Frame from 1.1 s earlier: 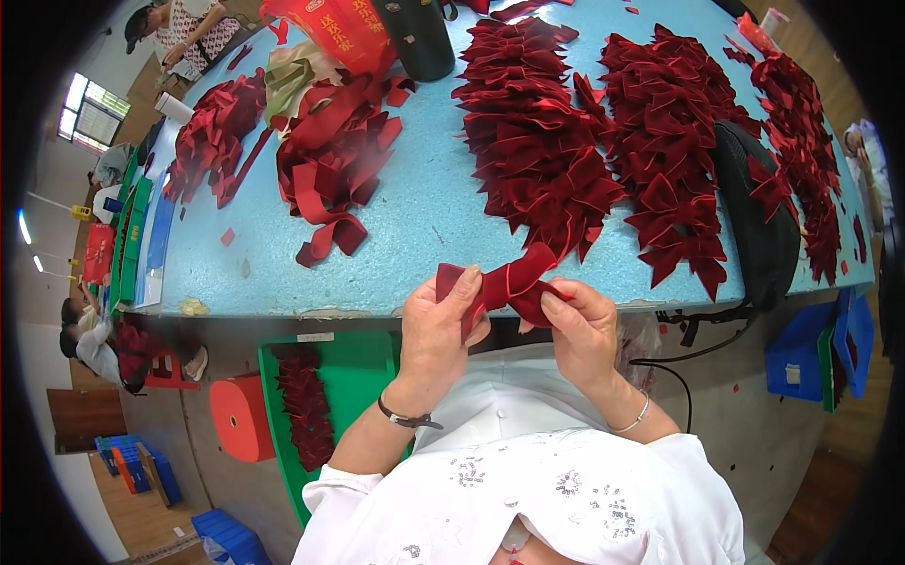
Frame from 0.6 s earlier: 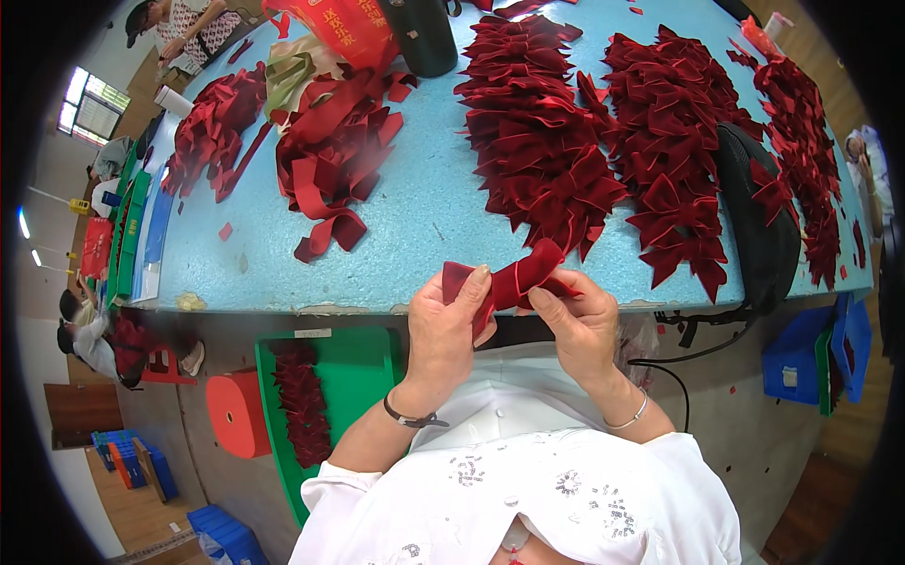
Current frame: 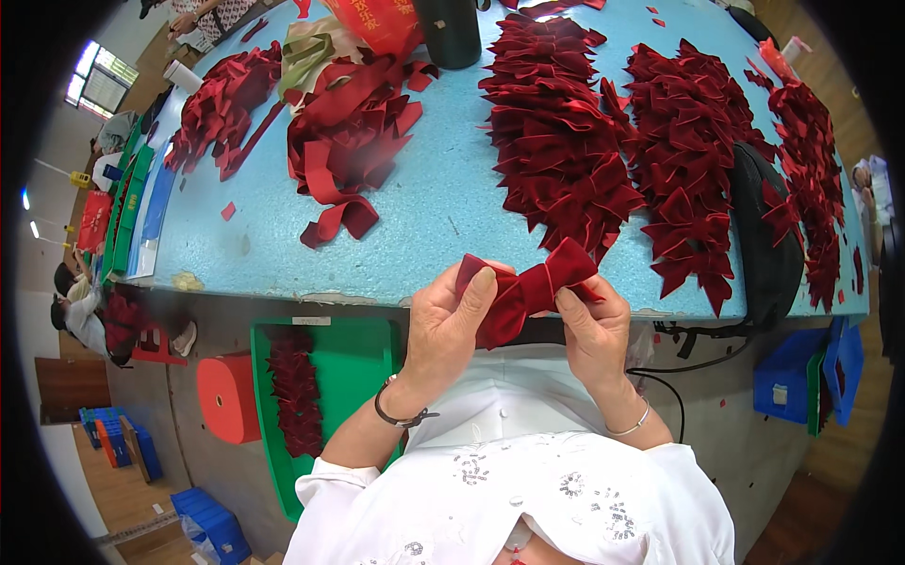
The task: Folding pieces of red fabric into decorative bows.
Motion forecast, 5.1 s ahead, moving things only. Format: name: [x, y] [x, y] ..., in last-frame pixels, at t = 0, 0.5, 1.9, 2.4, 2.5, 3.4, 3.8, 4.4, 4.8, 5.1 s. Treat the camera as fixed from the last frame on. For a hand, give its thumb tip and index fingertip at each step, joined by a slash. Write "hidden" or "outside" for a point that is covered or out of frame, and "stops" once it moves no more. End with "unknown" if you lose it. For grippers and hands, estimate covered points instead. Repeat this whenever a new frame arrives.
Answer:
left hand: [486, 272]/[506, 271] [514, 300]/[516, 295] [515, 290]/[515, 303] [518, 296]/[528, 304] [517, 295]/[534, 300] [523, 295]/[525, 299] [529, 298]/[526, 282] [519, 288]/[522, 280] [507, 283]/[516, 266] [496, 285]/[505, 262]
right hand: [566, 290]/[555, 273] [546, 305]/[545, 284] [573, 278]/[565, 270] [568, 278]/[565, 270] [567, 279]/[564, 272] [561, 283]/[569, 267] [559, 281]/[567, 258] [556, 274]/[560, 262] [562, 261]/[555, 258] [567, 267]/[559, 261]

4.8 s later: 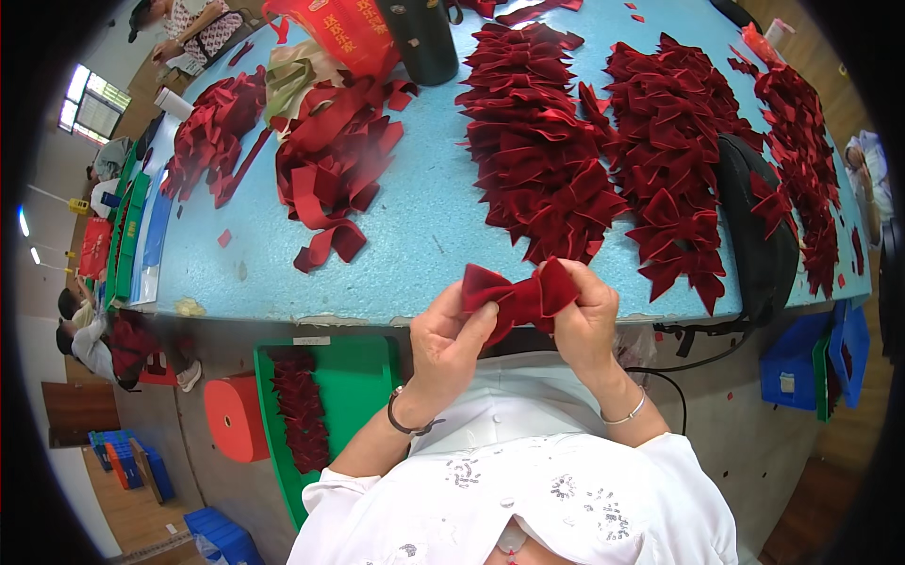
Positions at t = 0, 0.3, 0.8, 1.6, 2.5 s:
left hand: [490, 299]/[498, 281] [479, 302]/[487, 278] [472, 296]/[473, 268] [483, 294]/[476, 280] [459, 275]/[475, 288]

